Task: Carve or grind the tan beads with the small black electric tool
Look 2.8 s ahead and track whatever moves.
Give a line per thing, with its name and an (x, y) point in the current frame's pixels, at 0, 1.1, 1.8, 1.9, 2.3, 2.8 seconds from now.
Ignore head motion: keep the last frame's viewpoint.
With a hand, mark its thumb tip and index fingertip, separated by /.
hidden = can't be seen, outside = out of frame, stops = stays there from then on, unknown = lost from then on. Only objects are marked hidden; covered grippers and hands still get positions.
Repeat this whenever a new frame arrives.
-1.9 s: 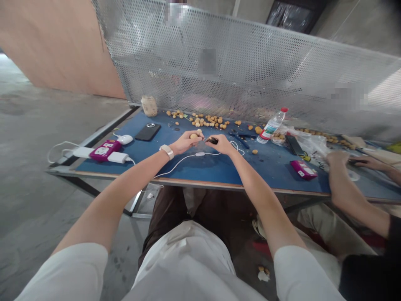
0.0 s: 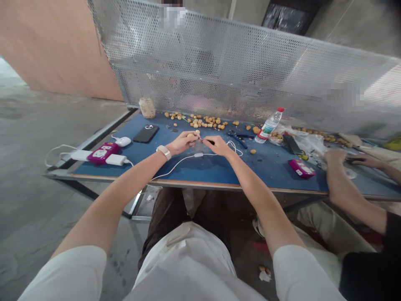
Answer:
small black electric tool with white cord: (211, 142) (209, 144) (219, 133) (225, 131) (215, 140) (215, 146)
tan bead: (191, 136) (192, 139) (195, 149) stops
left hand: (200, 139)/(198, 138) (202, 143)/(200, 142) (202, 156)/(196, 152) (201, 157)/(196, 154) stops
right hand: (201, 140)/(201, 146) (200, 143)/(204, 148) (212, 136)/(213, 136) (217, 132)/(217, 131) (210, 145)/(210, 140) (254, 120)/(234, 116)

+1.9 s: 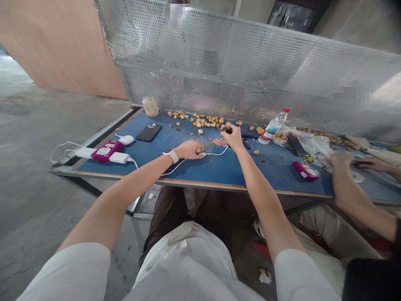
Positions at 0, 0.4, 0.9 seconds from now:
small black electric tool with white cord: (228, 130) (218, 139) (218, 146)
right hand: (220, 131)/(220, 131) (212, 144)/(212, 140) (259, 120)/(238, 116)

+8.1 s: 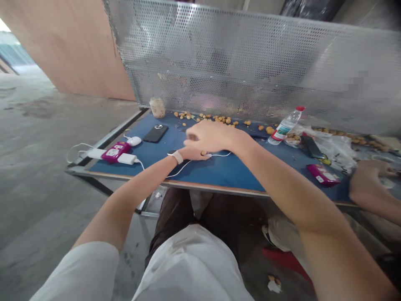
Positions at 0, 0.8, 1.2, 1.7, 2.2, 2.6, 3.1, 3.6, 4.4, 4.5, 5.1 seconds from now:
small black electric tool with white cord: hidden (221, 140) (217, 142) (216, 144) stops
right hand: (187, 145)/(195, 143) (217, 142)/(217, 139) (210, 142)/(210, 145) (208, 144)/(210, 147) (208, 145)/(209, 148) (207, 146)/(208, 147) (207, 144)/(209, 147) (207, 145)/(209, 148) stops

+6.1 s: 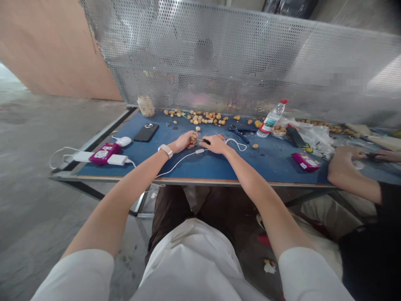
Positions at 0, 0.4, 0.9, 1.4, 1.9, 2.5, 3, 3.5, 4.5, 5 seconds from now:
left hand: (196, 136)/(196, 136) (196, 136)/(196, 136) (197, 135)/(197, 136) (196, 134)/(196, 136) (196, 133)/(196, 136) (196, 136)/(196, 135) (197, 134)/(197, 135) (198, 126)/(196, 135) stops

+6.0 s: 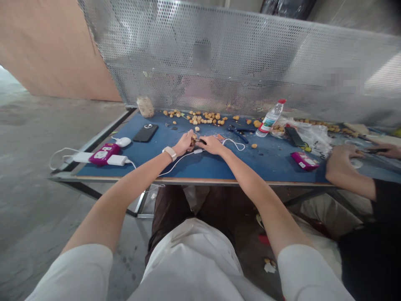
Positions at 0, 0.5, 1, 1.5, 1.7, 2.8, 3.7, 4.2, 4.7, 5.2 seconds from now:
small black electric tool with white cord: (202, 141) (204, 141) (203, 141) (204, 141) (204, 140) (211, 137) (210, 137) (210, 138) (206, 143) (208, 140)
tan bead: (193, 140) (192, 138) (192, 139) (192, 139) (192, 138) (195, 149) hidden hidden (187, 130) (187, 129)
left hand: (194, 128)/(194, 137) (193, 127)/(193, 136) (193, 126)/(192, 136) (194, 125)/(193, 137) (194, 125)/(193, 137) (201, 153)/(194, 151) (189, 136)/(192, 133) (191, 134)/(191, 134) (196, 132)/(196, 132) (198, 133)/(195, 131)
right hand: (194, 142)/(200, 147) (194, 140)/(200, 146) (194, 141)/(201, 146) (194, 140)/(201, 146) (194, 140)/(202, 145) (200, 137)/(207, 141) (202, 139)/(207, 142) (201, 140)/(207, 142) (196, 152)/(200, 146) (198, 145)/(199, 143)

